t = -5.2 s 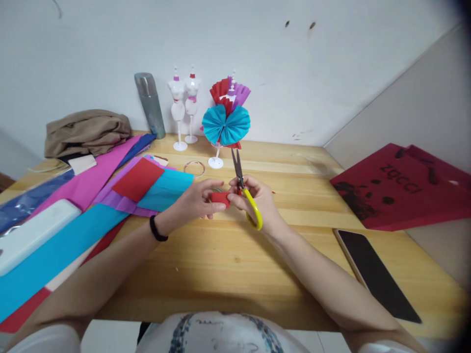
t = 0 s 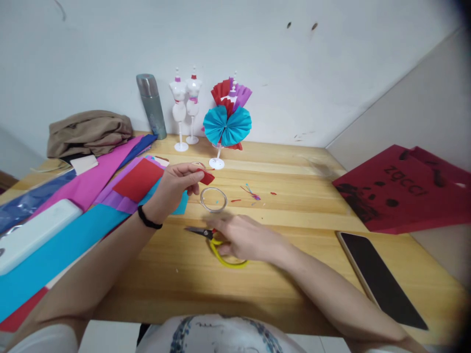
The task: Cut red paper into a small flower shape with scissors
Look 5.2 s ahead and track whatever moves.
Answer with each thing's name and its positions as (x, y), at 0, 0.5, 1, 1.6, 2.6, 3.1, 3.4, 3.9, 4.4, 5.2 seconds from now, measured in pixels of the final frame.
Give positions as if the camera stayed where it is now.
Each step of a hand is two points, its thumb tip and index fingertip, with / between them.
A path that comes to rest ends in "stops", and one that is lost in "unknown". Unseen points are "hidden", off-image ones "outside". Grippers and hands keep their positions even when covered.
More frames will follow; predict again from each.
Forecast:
scissors with red and yellow handles: (231, 219) (204, 242) stops
small folded red paper: (207, 177) (218, 200) (215, 199) (216, 200) (222, 195) (225, 199) (224, 200) (223, 197) (221, 193) (219, 205)
left hand: (209, 175)/(204, 176) (225, 200)/(218, 199) (221, 199)/(214, 198) (222, 200)/(215, 199) (225, 199)/(217, 203) (227, 207)/(220, 208) (229, 207)/(217, 208) (229, 205)/(220, 207) (228, 199)/(221, 201) (225, 207)/(218, 206)

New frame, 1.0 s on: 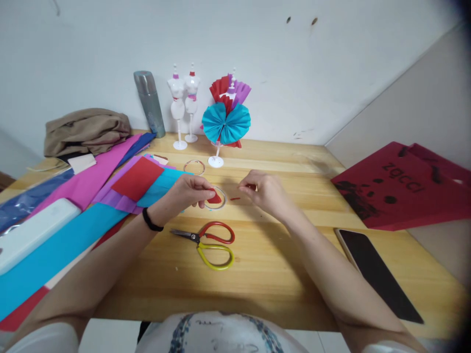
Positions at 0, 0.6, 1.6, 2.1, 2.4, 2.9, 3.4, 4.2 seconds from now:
small folded red paper: (214, 197) (215, 199) (221, 193) (225, 198) (224, 198) (223, 196) (220, 191) (218, 203)
left hand: (220, 197)/(214, 197) (222, 198)/(214, 198) (225, 197)/(216, 202) (226, 205)/(219, 207) (229, 206)/(217, 207) (229, 204)/(219, 206) (228, 198)/(220, 200) (225, 205)/(217, 204)
right hand: (239, 189)/(238, 195) (260, 187)/(259, 195) (215, 200)/(226, 200) (218, 193)/(228, 197) (218, 194)/(228, 198) (221, 191)/(230, 196) (219, 192)/(229, 198) (216, 205)/(227, 205)

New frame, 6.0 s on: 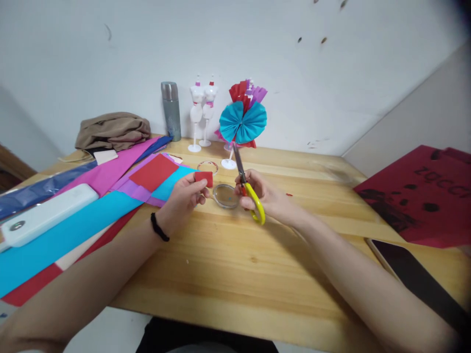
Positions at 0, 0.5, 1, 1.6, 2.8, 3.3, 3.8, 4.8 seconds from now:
scissors with red and yellow handles: (247, 186) (246, 190) (245, 195) (245, 192) (239, 196) (234, 206) stops
small folded red paper: (204, 179) (226, 202) (226, 204) (225, 200) (209, 179) (213, 184) stops
left hand: (215, 181)/(205, 182) (233, 206)/(223, 210) (231, 209)/(224, 213) (231, 205)/(223, 209) (221, 184)/(211, 192) (222, 193)/(214, 196) (221, 182)/(215, 194) (220, 184)/(212, 194)

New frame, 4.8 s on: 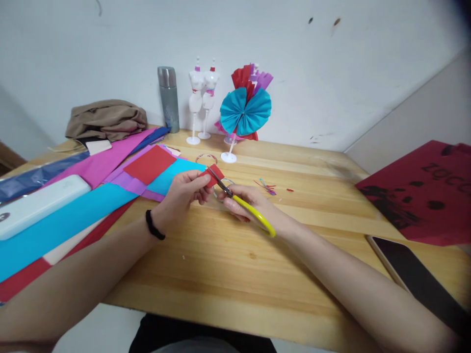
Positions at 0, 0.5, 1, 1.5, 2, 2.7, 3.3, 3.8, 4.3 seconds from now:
scissors with red and yellow handles: (234, 197) (236, 196) (235, 196) (235, 197) (234, 197) (233, 198) (234, 199) (235, 197) (240, 187)
left hand: (219, 177)/(210, 188) (217, 178)/(210, 189) (216, 177)/(210, 188) (215, 179)/(209, 188) (215, 178)/(208, 187) (215, 178)/(208, 188) (214, 178)/(208, 187) (212, 170)/(207, 187) (216, 176)/(207, 190)
right hand: (212, 202)/(225, 207) (212, 203)/(226, 207) (213, 202)/(221, 203) (213, 203)/(224, 205) (214, 201)/(225, 205) (212, 204)/(228, 207) (212, 203)/(232, 207) (213, 202)/(226, 208) (225, 185)/(226, 193)

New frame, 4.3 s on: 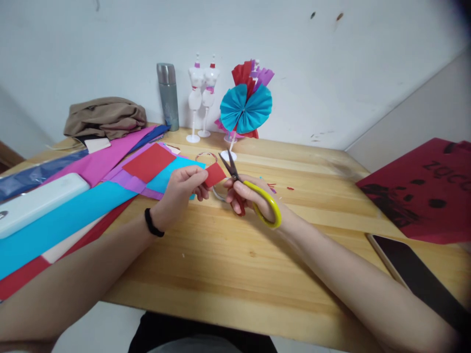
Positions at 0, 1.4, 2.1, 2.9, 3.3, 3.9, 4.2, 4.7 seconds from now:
scissors with red and yellow handles: (241, 184) (226, 236) stops
small folded red paper: (214, 176) (226, 187) (231, 183) (229, 186) (231, 187) (226, 187) (228, 192) (224, 186)
left hand: (216, 174)/(206, 188) (225, 192)/(229, 192) (234, 194)/(223, 195) (237, 189)/(220, 201) (235, 189)/(222, 198) (232, 187)/(222, 190) (233, 194)/(223, 190) (225, 181)/(219, 193)
right hand: (225, 183)/(226, 191) (222, 194)/(225, 187) (224, 185)/(232, 193) (219, 193)/(223, 191) (222, 190)/(225, 189) (224, 192)/(225, 182) (221, 197)/(222, 180) (223, 196)/(222, 176)

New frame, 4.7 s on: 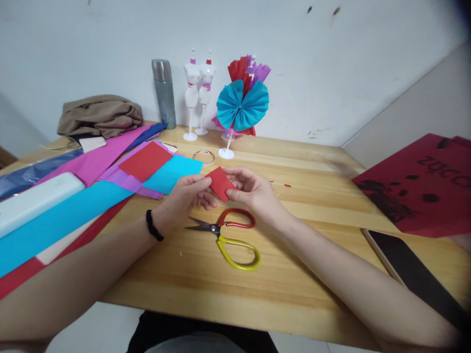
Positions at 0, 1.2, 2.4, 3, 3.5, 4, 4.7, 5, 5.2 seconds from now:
scissors with red and yellow handles: (223, 233) (223, 233) (223, 233) (226, 232) (253, 159) (272, 146) (277, 144) stops
small folded red paper: (221, 183) (224, 192) (222, 191) (204, 173) (210, 167) (245, 161) stops
left hand: (222, 179)/(216, 190) (227, 192)/(214, 200) (227, 196)/(212, 202) (210, 174)/(198, 181) (219, 167)/(205, 179) (250, 148)/(236, 170) (251, 164)/(239, 169) (240, 176)/(242, 162) (239, 175)/(242, 170)
right hand: (220, 194)/(218, 174) (219, 198)/(219, 177) (219, 188)/(224, 191) (235, 237)/(220, 233) (227, 179)/(238, 174) (238, 163)/(250, 160) (241, 161)/(253, 157) (242, 158)/(253, 158) (243, 156)/(250, 160)

